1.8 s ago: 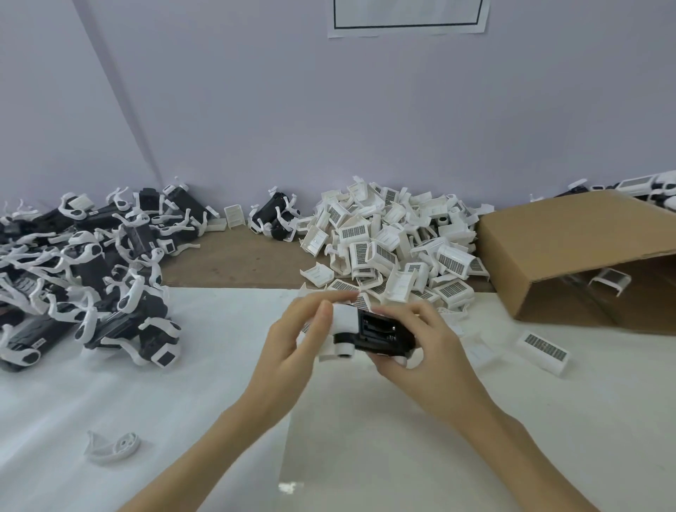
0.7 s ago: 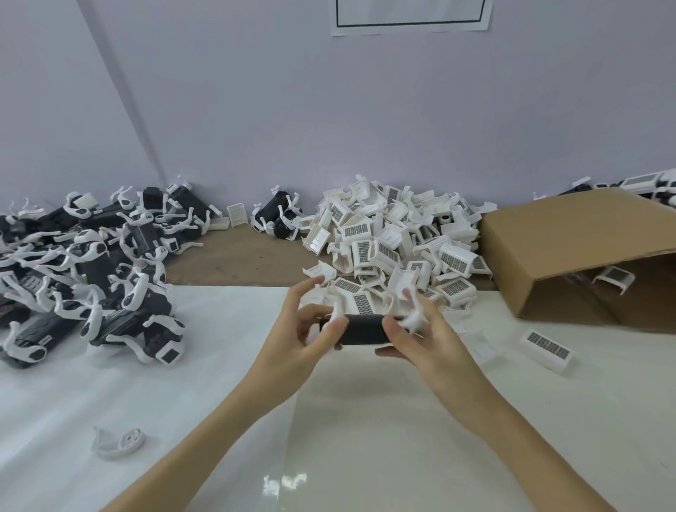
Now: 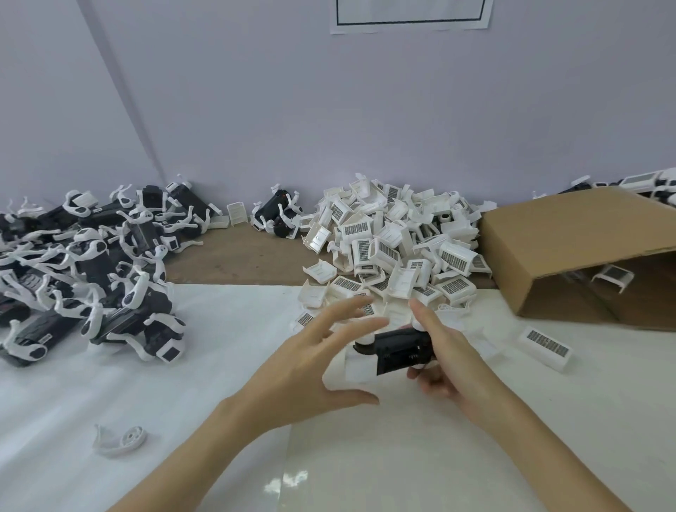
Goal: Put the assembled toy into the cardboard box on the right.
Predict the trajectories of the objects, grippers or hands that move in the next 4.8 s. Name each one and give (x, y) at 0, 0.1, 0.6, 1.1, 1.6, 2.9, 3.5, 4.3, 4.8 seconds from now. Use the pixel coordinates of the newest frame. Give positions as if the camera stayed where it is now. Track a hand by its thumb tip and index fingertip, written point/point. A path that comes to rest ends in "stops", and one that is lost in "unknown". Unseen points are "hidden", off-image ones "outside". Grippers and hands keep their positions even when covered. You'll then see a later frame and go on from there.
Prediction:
black and white toy robot dog: (391, 352) (389, 354) (373, 335) (366, 327) (346, 331) (357, 347) (356, 338) (364, 340) (362, 337)
white cover with black grid: (447, 322) (447, 322) (447, 322) (447, 322) (447, 322) (387, 325) (364, 327) stops
left hand: (379, 393)/(382, 314) (373, 381)/(370, 317) (383, 358)/(361, 306) (334, 301)/(351, 304) (343, 317)/(336, 307) (326, 310)/(344, 321) (338, 311)/(330, 300) (365, 348)/(356, 316) (363, 341)/(350, 319)
right hand: (411, 297)/(394, 338) (420, 293)/(393, 348) (379, 361)/(362, 310) (375, 352)/(369, 312) (352, 376)/(369, 320) (366, 325)/(395, 307) (360, 356)/(362, 315) (367, 349)/(368, 318) (365, 344)/(368, 313)

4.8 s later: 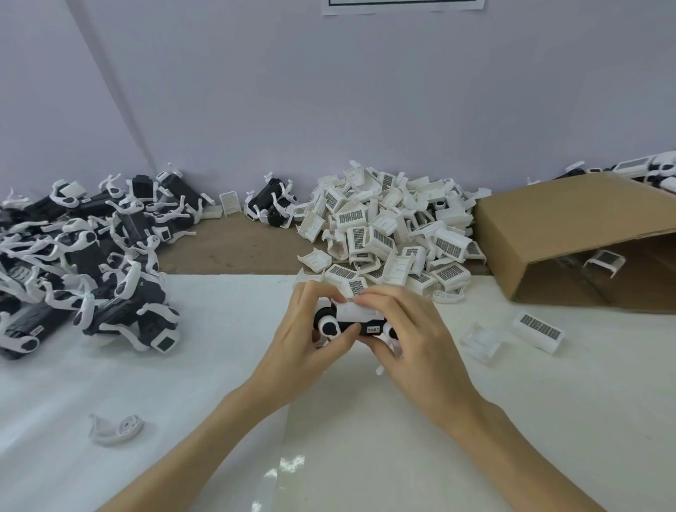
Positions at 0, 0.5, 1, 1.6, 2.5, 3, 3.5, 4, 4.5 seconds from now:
black and white toy robot dog: (357, 323) (358, 326) (356, 316) (355, 327) (370, 324) (356, 322) (366, 322) (348, 301) (350, 315)
white cover with black grid: (359, 312) (367, 322) (363, 319) (359, 333) (376, 320) (362, 315) (359, 305) (357, 294) (346, 315)
left hand: (358, 327)/(345, 305) (359, 339)/(356, 316) (349, 322)/(332, 287) (351, 317)/(345, 287) (360, 336)/(355, 300) (345, 295)/(341, 310) (389, 347)/(359, 301) (329, 293)/(332, 284) (311, 273)/(344, 296)
right hand: (360, 330)/(363, 299) (375, 318)/(359, 309) (361, 326)/(372, 300) (364, 325)/(361, 320) (385, 302)/(380, 290) (359, 340)/(359, 298) (375, 345)/(359, 297) (374, 311)/(363, 316) (365, 347)/(369, 288)

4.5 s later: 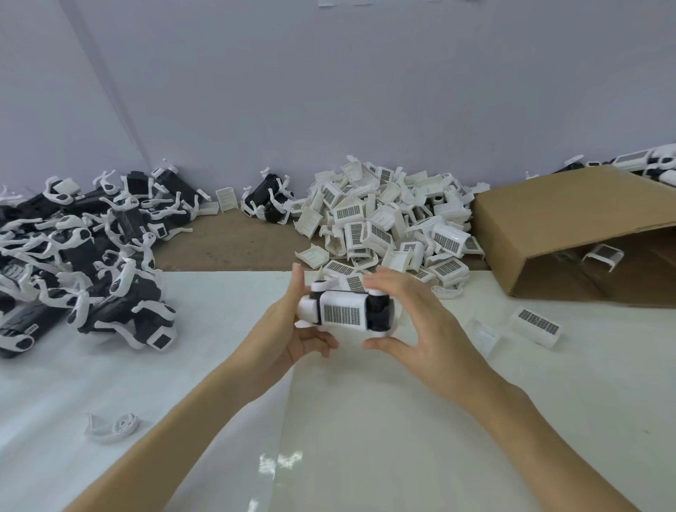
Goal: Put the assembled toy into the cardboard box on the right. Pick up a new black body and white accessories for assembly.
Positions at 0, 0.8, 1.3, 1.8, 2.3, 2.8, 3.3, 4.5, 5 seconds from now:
black and white toy robot dog: (348, 310) (356, 308) (363, 298) (387, 319) (362, 295) (529, 156) hidden hidden hidden
white cover with black grid: (343, 310) (348, 312) (362, 302) (405, 319) (373, 290) hidden hidden hidden hidden
black and white toy robot dog: (267, 196) (267, 196) (267, 196) (267, 196) (267, 196) (267, 196) (267, 196) (301, 253) (360, 299)
black and white toy robot dog: hidden hidden hidden hidden hidden hidden hidden (285, 230) (292, 269)
left hand: (308, 268)/(342, 292) (316, 281)/(355, 304) (351, 308)/(352, 296) (354, 330)/(314, 280) (356, 319)/(338, 278) (304, 279)/(327, 283) (296, 248)/(294, 248) (284, 263)/(277, 242) (339, 302)/(341, 294)
right hand: (363, 343)/(366, 284) (369, 312)/(380, 279) (386, 292)/(395, 263) (402, 273)/(373, 314) (389, 294)/(375, 291) (564, 188)/(479, 203) (435, 241)/(406, 247) (411, 257)/(389, 261) (397, 261)/(380, 279)

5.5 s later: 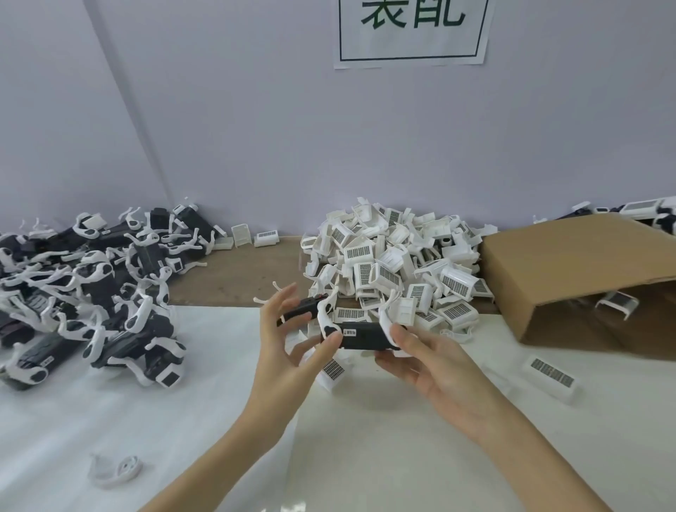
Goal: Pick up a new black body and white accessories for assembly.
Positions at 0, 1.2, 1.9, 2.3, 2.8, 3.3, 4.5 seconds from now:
black and white toy robot dog: (359, 335) (361, 343) (364, 334) (350, 327) (367, 338) (356, 349) (339, 347)
left hand: (339, 335)/(306, 290) (332, 336)/(343, 326) (344, 345)/(348, 316) (330, 351)/(340, 329) (322, 334)/(343, 322) (345, 334)/(346, 331) (324, 332)/(315, 326)
right hand: (392, 329)/(372, 330) (388, 336)/(382, 309) (386, 326)/(388, 321) (379, 333)/(363, 307) (384, 360)/(380, 326) (382, 365)/(374, 331) (373, 345)/(364, 328)

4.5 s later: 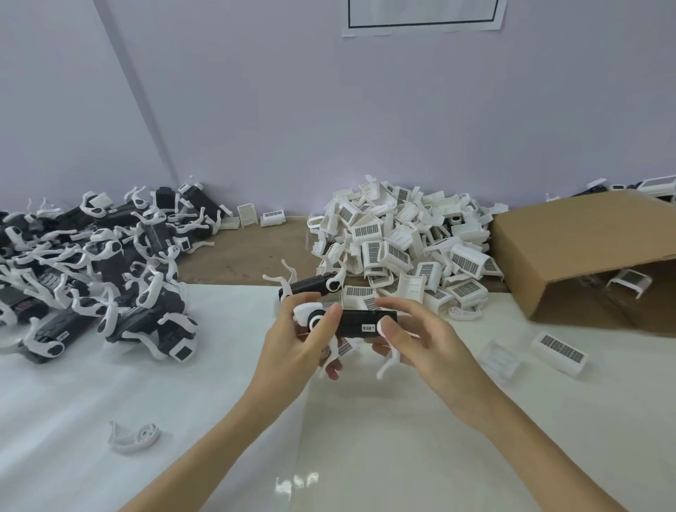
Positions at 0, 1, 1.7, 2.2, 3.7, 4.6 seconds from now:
black and white toy robot dog: (351, 322) (331, 335) (328, 323) (339, 334) (357, 344) (366, 337)
white cover with black grid: hidden (410, 324) (410, 324) (422, 325) (364, 333) (369, 326)
left hand: (336, 306)/(325, 302) (333, 306)/(319, 306) (343, 329)/(320, 298) (350, 333)/(331, 308) (338, 321)/(345, 318) (361, 345)/(355, 312)
right hand: (385, 320)/(375, 304) (343, 368)/(346, 317) (434, 337)/(401, 302) (418, 335)/(415, 318) (371, 322)/(368, 323) (367, 353)/(373, 311)

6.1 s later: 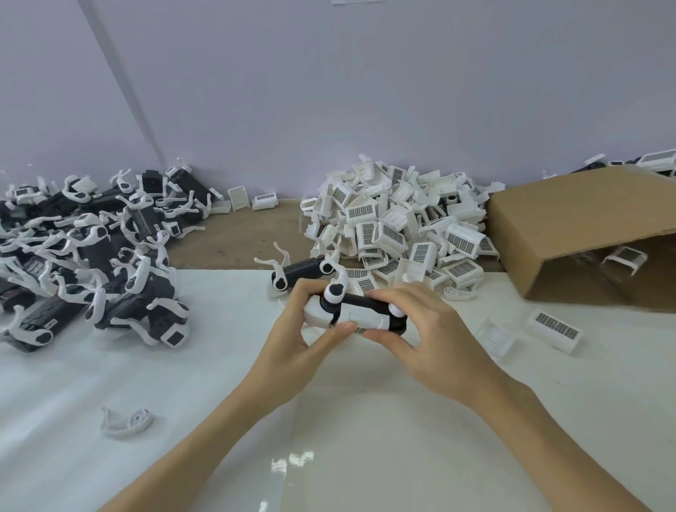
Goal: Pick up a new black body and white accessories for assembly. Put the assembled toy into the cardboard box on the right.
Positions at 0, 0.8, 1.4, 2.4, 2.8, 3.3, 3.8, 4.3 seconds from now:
black and white toy robot dog: (356, 312) (362, 318) (381, 317) (361, 306) (370, 309) (364, 312) (465, 214) hidden
white cover with black grid: (362, 317) (368, 318) (382, 308) hidden hidden (371, 310) hidden hidden
left hand: (349, 318)/(339, 294) (354, 311)/(349, 309) (371, 343)/(352, 278) (361, 314)/(347, 289) (343, 295)/(358, 285) (351, 336)/(343, 284) (308, 293)/(307, 265) (304, 290)/(291, 254)
right hand: (367, 328)/(370, 296) (378, 309)/(370, 303) (394, 287)/(376, 292) (372, 329)/(366, 284) (378, 323)/(370, 284) (380, 350)/(382, 292) (495, 203)/(461, 224) (490, 238)/(490, 260)

